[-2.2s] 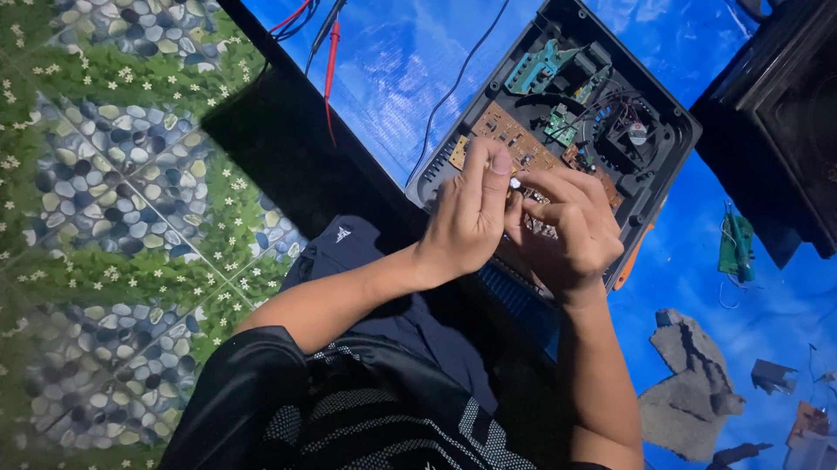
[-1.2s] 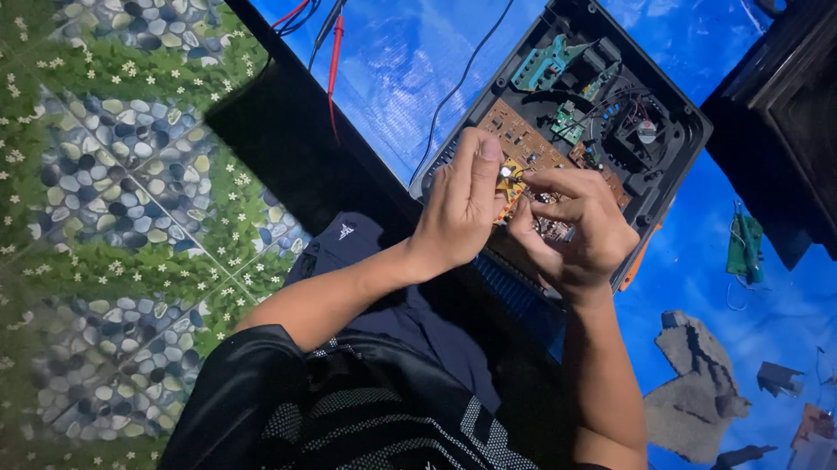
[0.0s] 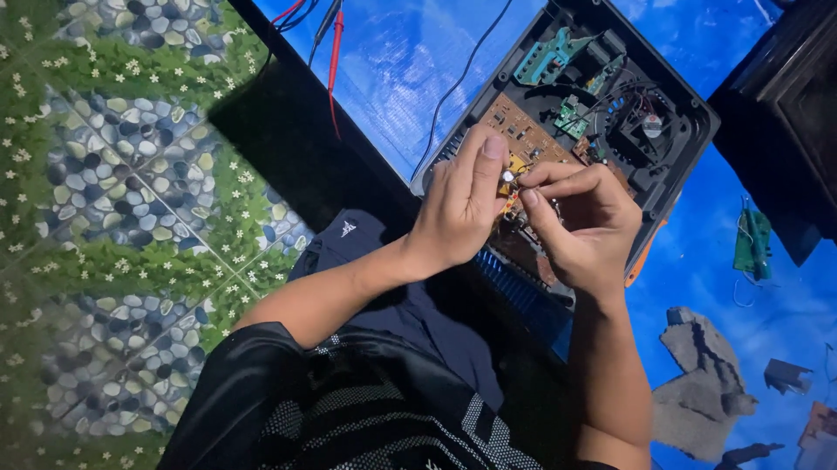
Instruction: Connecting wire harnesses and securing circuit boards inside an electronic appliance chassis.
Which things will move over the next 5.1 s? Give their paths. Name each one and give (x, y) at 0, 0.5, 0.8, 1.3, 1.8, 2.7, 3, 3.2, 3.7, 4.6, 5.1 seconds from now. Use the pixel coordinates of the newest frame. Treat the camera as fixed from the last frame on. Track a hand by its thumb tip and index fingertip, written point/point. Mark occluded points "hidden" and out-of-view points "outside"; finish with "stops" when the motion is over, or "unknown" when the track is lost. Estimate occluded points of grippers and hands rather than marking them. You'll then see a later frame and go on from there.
small yellow circuit board: (507, 183) (507, 186) (507, 186) (507, 185) (504, 180) (502, 176) (497, 173) (494, 171) stops
left hand: (487, 140)/(506, 169) (488, 144)/(507, 170) (485, 143)/(506, 176) (494, 142)/(508, 173) (493, 144)/(501, 161) (496, 144)/(500, 155) (491, 140)/(496, 147) stops
right hand: (521, 193)/(538, 193) (525, 190)/(541, 177) (525, 190)/(526, 177) (511, 191)/(526, 172) (512, 183)/(535, 196) (507, 174)/(521, 194) (504, 182)/(528, 165) (511, 182)/(526, 148) (496, 186)/(505, 157) (498, 184)/(497, 175) (506, 177)/(500, 170)

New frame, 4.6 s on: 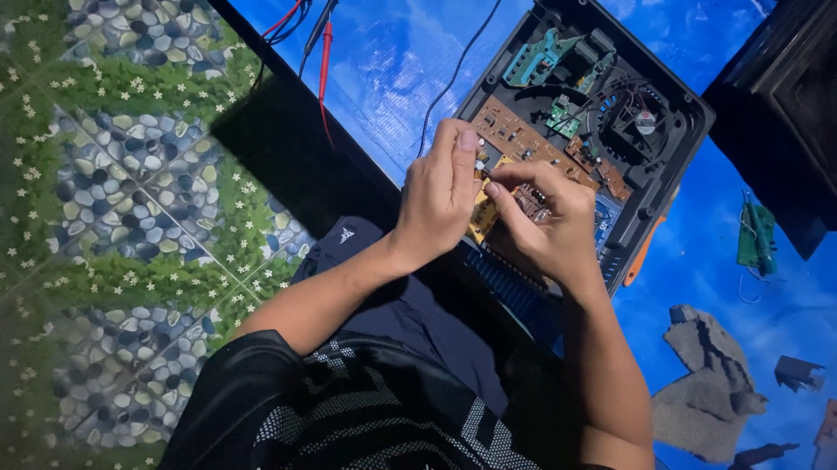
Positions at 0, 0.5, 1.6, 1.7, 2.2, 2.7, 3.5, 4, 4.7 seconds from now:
left hand: (467, 135)/(479, 150) (464, 136)/(480, 152) (466, 134)/(479, 157) (462, 134)/(479, 158) (474, 142)/(487, 163) (473, 144)/(489, 161) (473, 141)/(488, 162) (462, 134)/(486, 157) (458, 156)/(495, 130)
right hand: (492, 184)/(490, 176) (499, 177)/(491, 171) (501, 178)/(493, 173) (500, 178)/(494, 174) (500, 180)/(493, 174) (508, 180)/(498, 174) (514, 174)/(510, 173) (522, 176)/(513, 157) (533, 178)/(554, 163)

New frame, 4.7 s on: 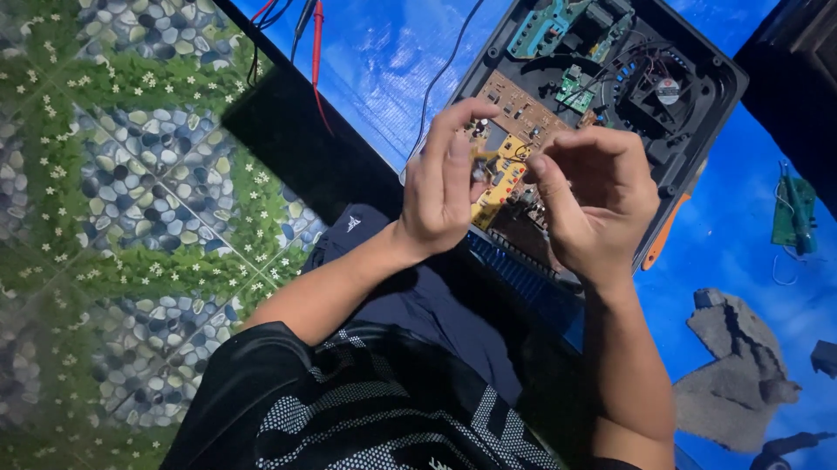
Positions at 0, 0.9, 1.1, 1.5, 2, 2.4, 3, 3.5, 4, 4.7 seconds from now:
small yellow circuit board: (479, 163) (494, 193) (476, 187) (478, 190) (480, 195) (488, 202) (502, 198) (499, 203) (490, 203) (491, 206)
left hand: (448, 136)/(492, 104) (476, 179)/(498, 101) (453, 167)/(491, 89) (441, 164)/(491, 80) (463, 164)/(489, 94) (485, 177)/(501, 105) (494, 183)/(505, 110) (498, 185)/(505, 120) (488, 163)/(487, 100) (489, 174)/(487, 108)
right hand: (537, 155)/(561, 138) (523, 176)/(550, 170) (506, 176)/(516, 171) (501, 177)/(485, 170) (502, 178)/(486, 175) (511, 183)/(487, 180) (503, 197)/(510, 181) (507, 190)/(513, 188) (504, 219)/(487, 179) (502, 209)/(490, 175)

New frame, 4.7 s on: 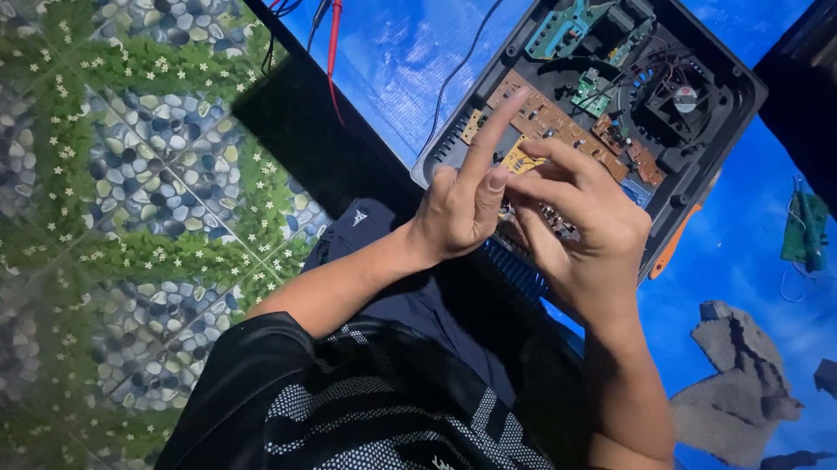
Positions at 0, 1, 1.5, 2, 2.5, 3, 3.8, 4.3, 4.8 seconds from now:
small yellow circuit board: (506, 204) (518, 182) (514, 190) (512, 190) (511, 187) (512, 189) (492, 164) (464, 162) (479, 167)
left hand: (506, 172)/(507, 105) (495, 167)/(526, 167) (491, 189)/(525, 168) (489, 183)/(530, 157) (487, 183)/(527, 155) (497, 179)/(525, 165) (401, 135)/(420, 147) (442, 172)/(449, 144) (472, 181)/(457, 168)
right hand: (517, 207)/(508, 172) (530, 199)/(544, 192) (513, 201)/(531, 180) (515, 193)/(517, 176) (514, 192)/(513, 191) (518, 188)/(522, 195) (495, 168)/(488, 153) (489, 174)/(470, 129) (539, 162)/(539, 119)

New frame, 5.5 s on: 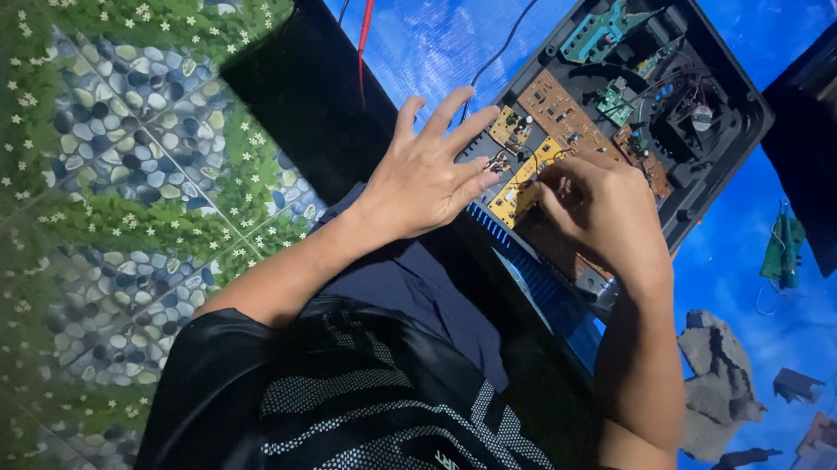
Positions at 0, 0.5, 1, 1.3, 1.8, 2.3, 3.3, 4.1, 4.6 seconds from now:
thin black wire: (538, 176) (533, 137) (518, 126) (517, 123) (522, 133) (527, 120) (520, 115) stops
right hand: (551, 194)/(549, 178) (549, 148)/(544, 131) (532, 131)/(531, 116) (533, 126)/(533, 110) (534, 138)/(530, 107) (540, 124)/(538, 109) (533, 112)/(536, 116) (525, 119)/(531, 107) (527, 120)/(530, 107)

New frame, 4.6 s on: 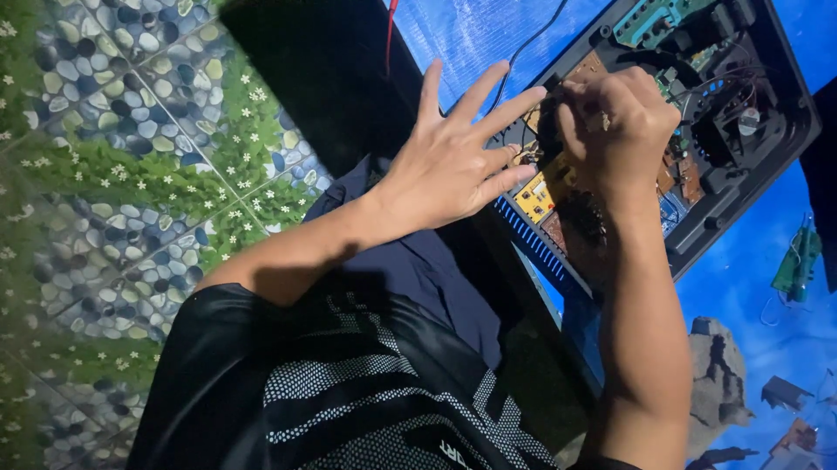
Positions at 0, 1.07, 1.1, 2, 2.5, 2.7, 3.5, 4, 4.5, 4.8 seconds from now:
left hand: (529, 171)/(506, 161) (517, 149)/(502, 140) (519, 150)/(496, 152) (565, 177)/(497, 124) (566, 180)/(498, 126) (567, 179)/(500, 125) (571, 177)/(496, 128) stops
right hand: (568, 102)/(576, 88) (573, 104)/(579, 90) (573, 104)/(579, 89) (574, 99)/(583, 84) (578, 91)/(588, 75) (576, 93)/(588, 73) (576, 88)/(595, 86) (577, 87)/(609, 69) (572, 87)/(598, 68) (568, 85)/(592, 72)

